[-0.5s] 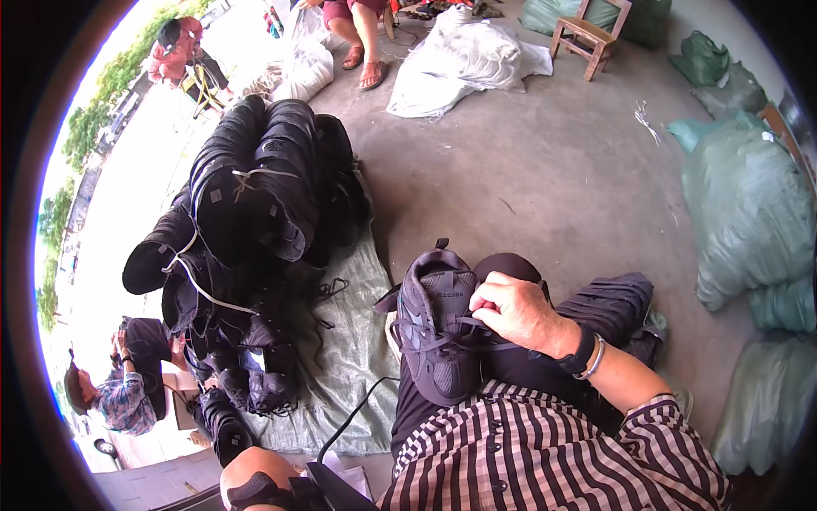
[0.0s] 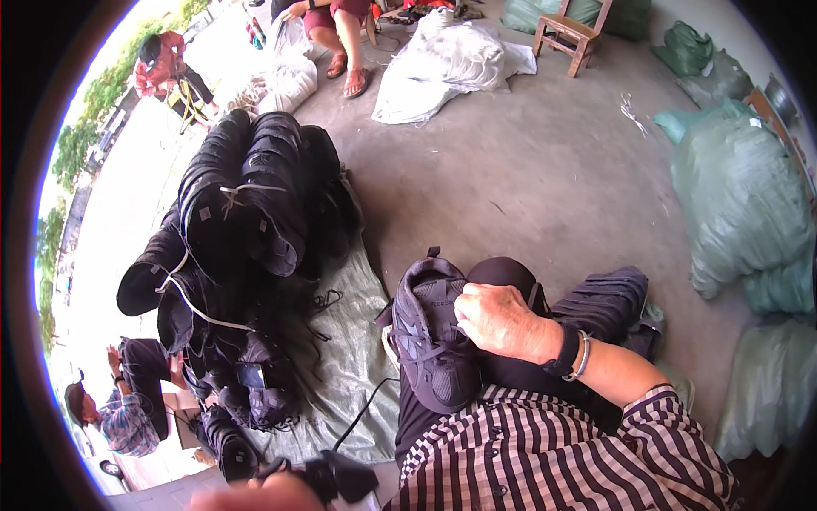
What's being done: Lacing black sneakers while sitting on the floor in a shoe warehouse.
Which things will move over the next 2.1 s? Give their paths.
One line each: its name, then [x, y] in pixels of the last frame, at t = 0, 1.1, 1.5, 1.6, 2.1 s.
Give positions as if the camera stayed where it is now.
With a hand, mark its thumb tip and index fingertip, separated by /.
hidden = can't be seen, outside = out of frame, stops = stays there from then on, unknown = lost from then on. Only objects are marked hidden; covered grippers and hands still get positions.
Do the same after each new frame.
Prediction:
right hand: [462, 319]/[467, 317] [456, 321]/[456, 315] [455, 322]/[444, 324] [456, 320]/[443, 324] [464, 321]/[479, 317]

